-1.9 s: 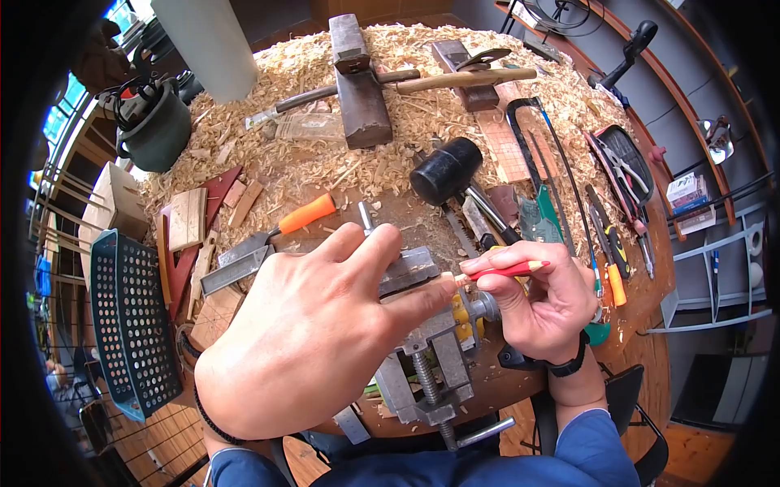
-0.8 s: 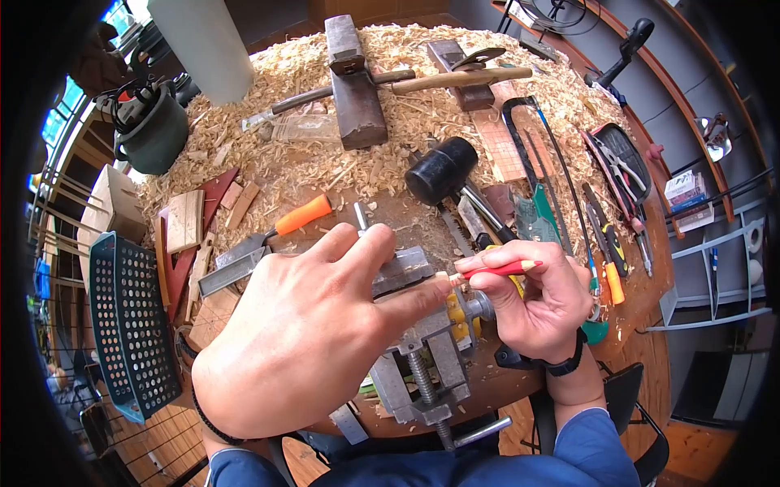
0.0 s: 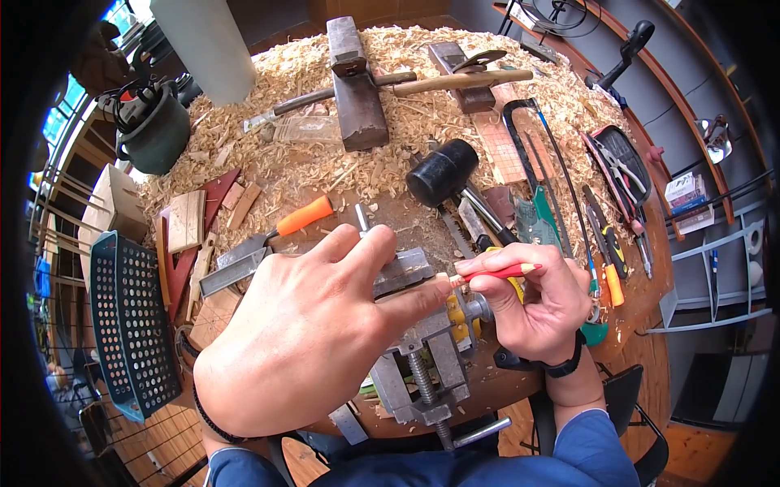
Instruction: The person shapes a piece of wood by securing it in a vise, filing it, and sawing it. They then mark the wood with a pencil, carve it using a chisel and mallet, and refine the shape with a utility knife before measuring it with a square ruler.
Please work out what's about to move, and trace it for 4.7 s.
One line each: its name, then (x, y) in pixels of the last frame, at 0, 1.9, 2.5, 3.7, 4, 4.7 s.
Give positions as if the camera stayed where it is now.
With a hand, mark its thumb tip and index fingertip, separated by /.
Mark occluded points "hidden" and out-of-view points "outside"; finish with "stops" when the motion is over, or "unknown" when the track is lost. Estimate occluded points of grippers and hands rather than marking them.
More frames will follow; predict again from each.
right hand: (468, 277)/(488, 257) (474, 273)/(493, 254) (474, 274)/(493, 258) (469, 276)/(490, 259) (474, 276)/(493, 263) (486, 269)/(502, 251)

